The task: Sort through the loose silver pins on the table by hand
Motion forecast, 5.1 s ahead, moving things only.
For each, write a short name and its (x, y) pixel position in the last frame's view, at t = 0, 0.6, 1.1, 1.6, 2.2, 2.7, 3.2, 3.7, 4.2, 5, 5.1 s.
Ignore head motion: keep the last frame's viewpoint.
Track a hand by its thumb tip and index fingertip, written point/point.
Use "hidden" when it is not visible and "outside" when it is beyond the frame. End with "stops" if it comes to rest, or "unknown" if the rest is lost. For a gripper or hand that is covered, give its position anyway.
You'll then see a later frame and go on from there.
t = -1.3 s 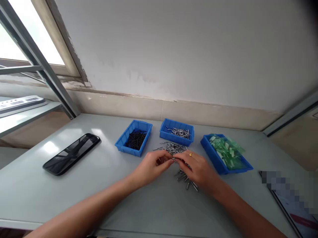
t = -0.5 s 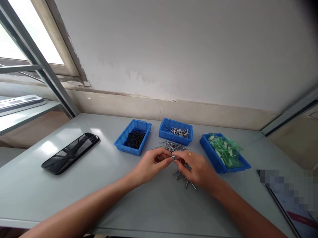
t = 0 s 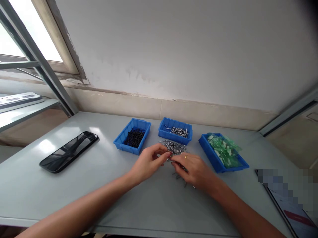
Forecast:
silver metal pin: (170, 157) (172, 157) (173, 163) (175, 153) (172, 154) (175, 152) (174, 154) hidden hidden hidden hidden
left hand: (171, 154)/(170, 156) (171, 159)/(172, 158) (173, 165)/(175, 165) (171, 156)/(171, 157) (167, 151)/(167, 153) (170, 153)/(170, 156) (170, 156)/(172, 154) (168, 165)/(170, 160) (167, 160)/(165, 159) (165, 157)/(168, 156) (168, 159)/(171, 154)
right hand: (176, 164)/(170, 161) (175, 163)/(173, 164) (178, 166)/(173, 164) (183, 155)/(179, 154) (179, 159)/(176, 160) (183, 156)/(179, 151) (181, 157)/(180, 162) (180, 153)/(176, 144) (176, 160)/(171, 156) (178, 157)/(173, 156) (177, 158)/(173, 158)

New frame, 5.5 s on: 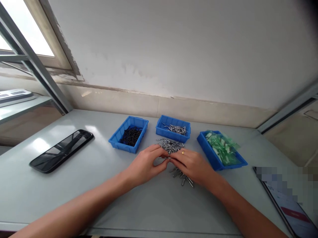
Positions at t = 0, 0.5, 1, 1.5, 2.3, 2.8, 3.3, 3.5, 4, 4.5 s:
left hand: (167, 161)/(169, 160) (164, 161)/(167, 161) (167, 156)/(169, 155) (168, 157)/(168, 157) (169, 160)/(172, 159) (169, 162)/(171, 160) (167, 157)/(169, 155) (169, 163)/(172, 161) (171, 166)/(172, 166) (170, 163)/(173, 161)
right hand: (172, 162)/(169, 160) (177, 158)/(173, 151) (177, 157)/(172, 155) (175, 160)/(172, 161) (179, 160)/(174, 158) (172, 164)/(171, 168) (180, 155)/(176, 155) (178, 162)/(174, 162) (176, 166)/(173, 165) (173, 166)/(175, 169)

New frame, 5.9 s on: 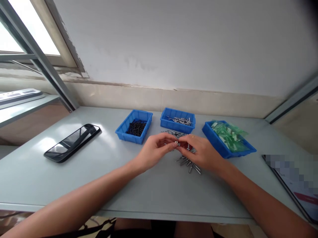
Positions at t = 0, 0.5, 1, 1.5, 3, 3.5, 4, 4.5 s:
left hand: (178, 146)/(179, 143) (177, 148)/(176, 148) (175, 147)/(175, 149) (171, 137)/(168, 146) (172, 146)/(173, 144) (175, 144)/(175, 143) (177, 148)/(177, 146) (174, 147)/(175, 146)
right hand: (180, 149)/(177, 144) (182, 147)/(182, 149) (185, 146)/(188, 149) (184, 149)/(181, 145) (181, 144)/(177, 144) (183, 143)/(178, 142) (177, 150)/(179, 155) (182, 145)/(179, 145)

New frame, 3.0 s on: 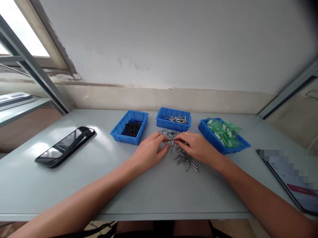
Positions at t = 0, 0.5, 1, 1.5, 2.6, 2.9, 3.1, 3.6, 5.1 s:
right hand: (178, 143)/(174, 144) (180, 143)/(175, 142) (175, 150)/(177, 155) (179, 145)/(176, 145) (178, 146)/(174, 146) (179, 145)/(174, 143) (180, 146)/(173, 140) (176, 149)/(171, 149) (176, 148)/(172, 148)

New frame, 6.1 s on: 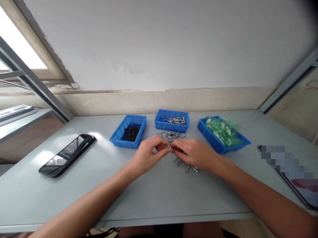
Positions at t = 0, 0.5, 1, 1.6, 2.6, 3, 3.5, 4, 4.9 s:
silver metal pin: (170, 147) (170, 145) (171, 153) (171, 149) (170, 152) (169, 142) (170, 147) (168, 150) (171, 146)
left hand: (171, 149)/(169, 148) (169, 147)/(168, 147) (171, 157)/(172, 158) (172, 151)/(170, 151) (172, 154)/(172, 156) (168, 145)/(168, 144) (170, 149)/(171, 149) (171, 153)/(173, 152) (171, 150)/(171, 149)
right hand: (174, 151)/(176, 153) (179, 148)/(178, 149) (176, 155)/(174, 156) (174, 153)/(173, 154) (176, 154)/(172, 153) (178, 146)/(174, 145) (174, 152)/(175, 155) (177, 152)/(175, 153) (173, 153)/(174, 156)

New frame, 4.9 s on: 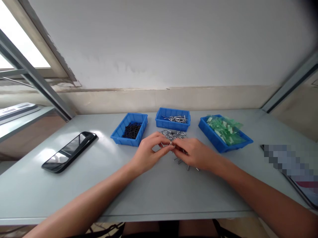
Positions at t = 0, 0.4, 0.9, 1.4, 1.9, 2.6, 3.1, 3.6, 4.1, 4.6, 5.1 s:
silver metal pin: (171, 144) (170, 141) (168, 152) (171, 143) (171, 140) hidden hidden hidden hidden hidden hidden
left hand: (172, 147)/(172, 147) (169, 144)/(171, 142) (169, 154)/(170, 157) (171, 146)/(175, 143) (170, 143)/(171, 142) (169, 150)/(171, 140) (167, 151)/(169, 151) (165, 146)/(169, 142) (169, 148)/(172, 147) (172, 148)/(172, 146) (170, 145)/(171, 143)
right hand: (174, 150)/(175, 153) (178, 145)/(178, 145) (174, 154)/(171, 152) (177, 147)/(174, 146) (178, 145)/(174, 140) (181, 134)/(182, 114) (178, 143)/(173, 138) (178, 143)/(173, 142) (177, 146)/(172, 145) (175, 149)/(176, 154) (177, 146)/(173, 148)

